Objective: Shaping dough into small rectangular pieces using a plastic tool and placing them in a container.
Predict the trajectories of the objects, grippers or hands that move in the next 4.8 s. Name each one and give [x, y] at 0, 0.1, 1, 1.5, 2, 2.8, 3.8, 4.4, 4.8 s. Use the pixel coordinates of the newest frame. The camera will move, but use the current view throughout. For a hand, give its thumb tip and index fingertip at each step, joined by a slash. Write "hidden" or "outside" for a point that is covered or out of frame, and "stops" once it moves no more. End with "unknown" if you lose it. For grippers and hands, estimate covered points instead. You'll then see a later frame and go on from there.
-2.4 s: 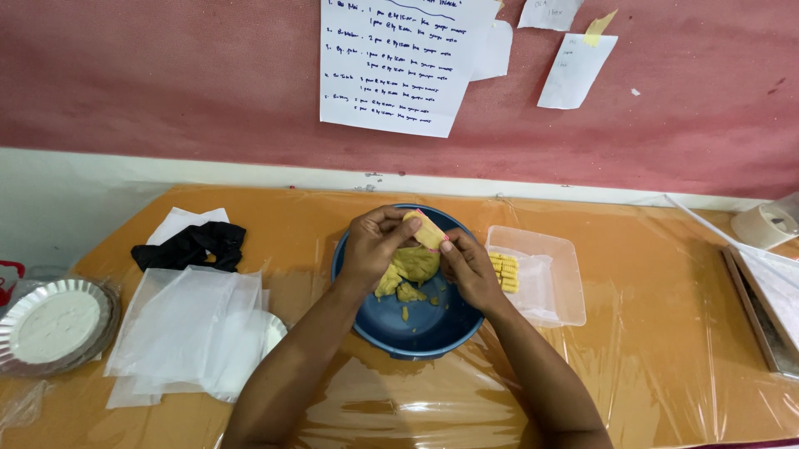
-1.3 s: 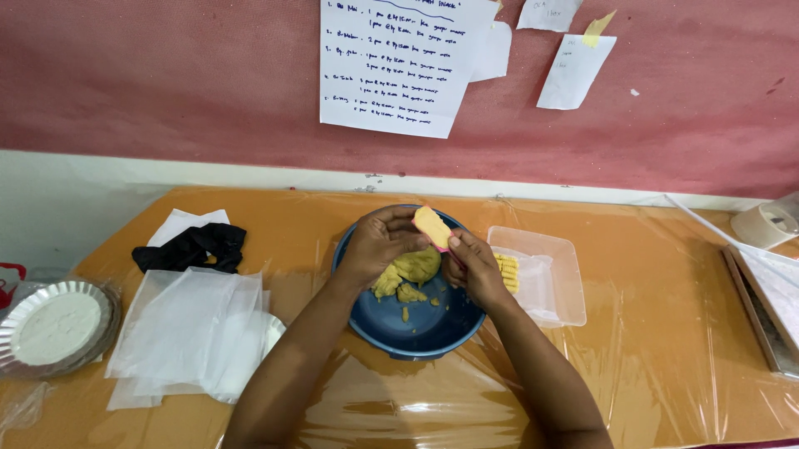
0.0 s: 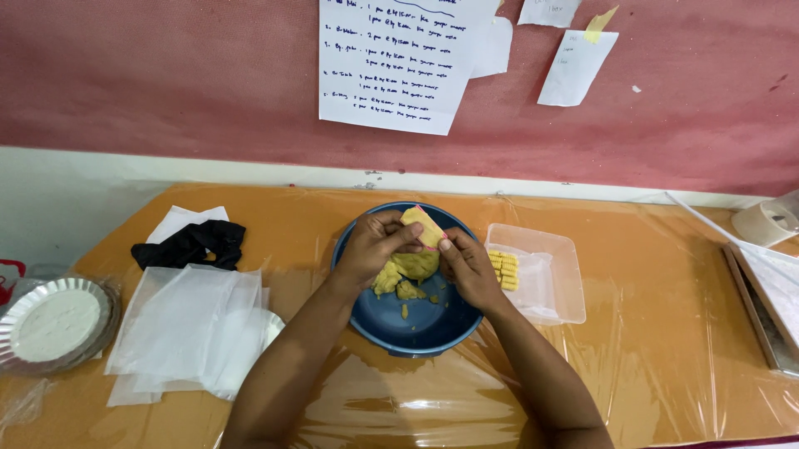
pink plastic mold filled with yellow dough: [424, 228] [425, 227] [421, 230] [421, 229] [421, 229] [417, 242] [424, 255] [431, 260] [410, 243]
left hand: [422, 224]/[424, 228] [423, 223]/[425, 226] [418, 219]/[414, 210] [420, 216]/[419, 212] [418, 216]/[418, 214] [410, 240]/[404, 262] [417, 256]/[420, 259] [419, 257]/[420, 275] [399, 241]/[396, 258]
right hand: [443, 241]/[431, 248] [445, 239]/[432, 246] [439, 241]/[428, 250] [440, 240]/[427, 250] [440, 241]/[427, 250] [457, 234]/[442, 237] [444, 241]/[443, 250] [457, 232]/[454, 245] [437, 249]/[445, 250]

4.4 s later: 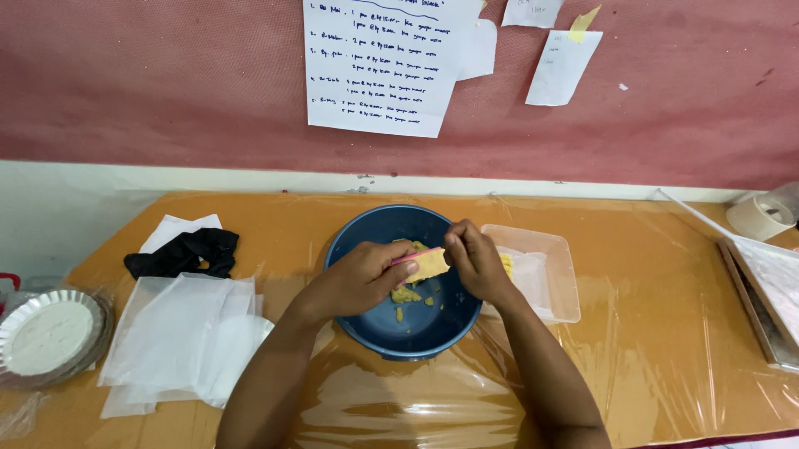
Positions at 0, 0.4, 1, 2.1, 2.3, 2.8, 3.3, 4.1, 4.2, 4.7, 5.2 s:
pink plastic mold filled with yellow dough: [423, 263] [402, 247] [403, 248] [429, 258] [428, 257] [429, 256] [434, 252] [436, 253] [436, 253] [440, 251] [446, 247]
left hand: [412, 260]/[413, 278] [392, 245]/[389, 262] [395, 247]/[392, 262] [420, 257]/[420, 272] [422, 255]/[421, 271] [426, 256]/[423, 270] [428, 263]/[435, 263] [431, 244]/[436, 265] [432, 247]/[435, 267] [431, 264]/[442, 251] [432, 259]/[440, 255]
right hand: [450, 235]/[448, 247] [431, 252]/[439, 253] [443, 248]/[438, 239] [443, 252]/[441, 268] [447, 245]/[439, 270] [451, 242]/[440, 268] [454, 236]/[441, 263] [449, 241]/[439, 268] [451, 242]/[440, 268] [460, 236]/[446, 256] [444, 241]/[440, 251]

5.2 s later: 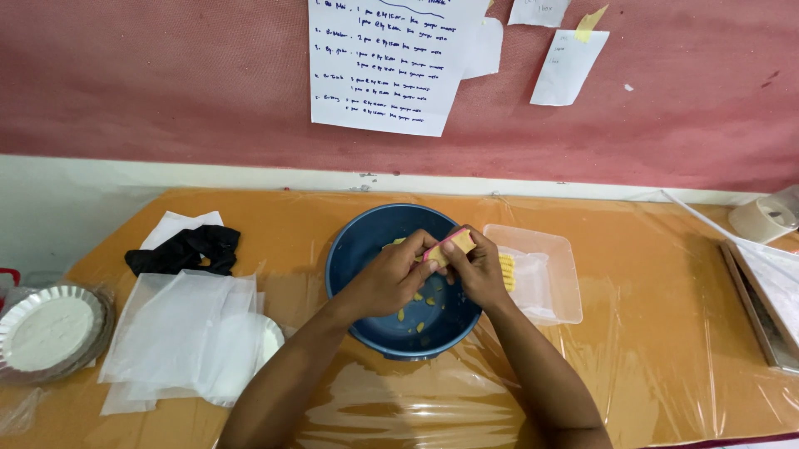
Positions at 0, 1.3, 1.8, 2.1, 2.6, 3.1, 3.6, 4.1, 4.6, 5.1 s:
pink plastic mold filled with yellow dough: [449, 247] [445, 240] [440, 234] [438, 232] [437, 243] [436, 246] [436, 243] [436, 244] [434, 240] [410, 216]
left hand: [436, 259]/[443, 255] [440, 247]/[443, 250] [441, 247]/[440, 247] [435, 246]/[436, 244] [440, 259]/[436, 254] [440, 259]/[439, 259] [436, 257]/[434, 256] [434, 259]/[431, 258] [431, 257]/[426, 255] [417, 231]/[413, 238]
right hand: [447, 241]/[443, 251] [452, 245]/[436, 258] [451, 235]/[440, 247] [450, 237]/[446, 250] [452, 234]/[450, 245] [461, 227]/[454, 245] [465, 224]/[454, 220] [459, 221]/[457, 225] [465, 213]/[461, 220] [446, 228]/[436, 234]

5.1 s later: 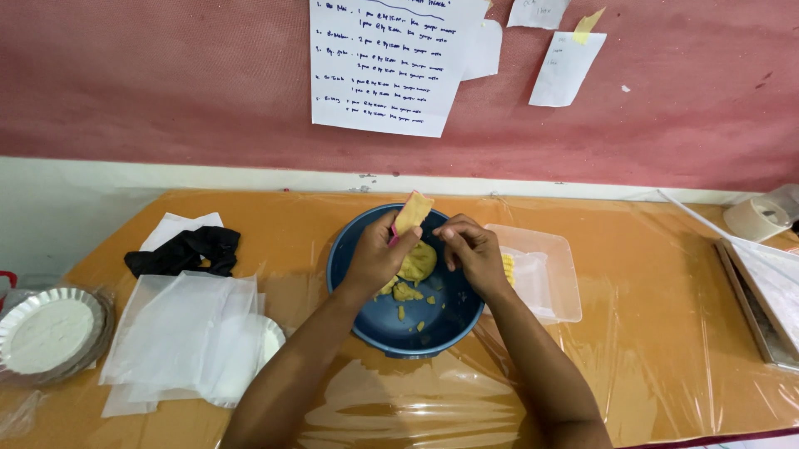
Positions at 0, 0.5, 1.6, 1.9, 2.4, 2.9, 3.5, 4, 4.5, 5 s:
pink plastic mold filled with yellow dough: [411, 216] [409, 214] [436, 235] [444, 236] [457, 229] stops
left hand: [418, 230]/[413, 237] [416, 226]/[415, 230] [415, 228]/[436, 238] [419, 235]/[421, 240] [418, 233]/[423, 233] [419, 240]/[434, 239] [418, 245]/[433, 239] [419, 243]/[436, 242] stops
right hand: [446, 228]/[436, 233] [457, 238]/[439, 222] [432, 244]/[443, 223] [426, 241]/[435, 270] [443, 227]/[443, 256] [433, 237]/[494, 192] [430, 238]/[487, 192] [429, 241]/[484, 191] [460, 225]/[482, 192] [434, 236]/[485, 191]

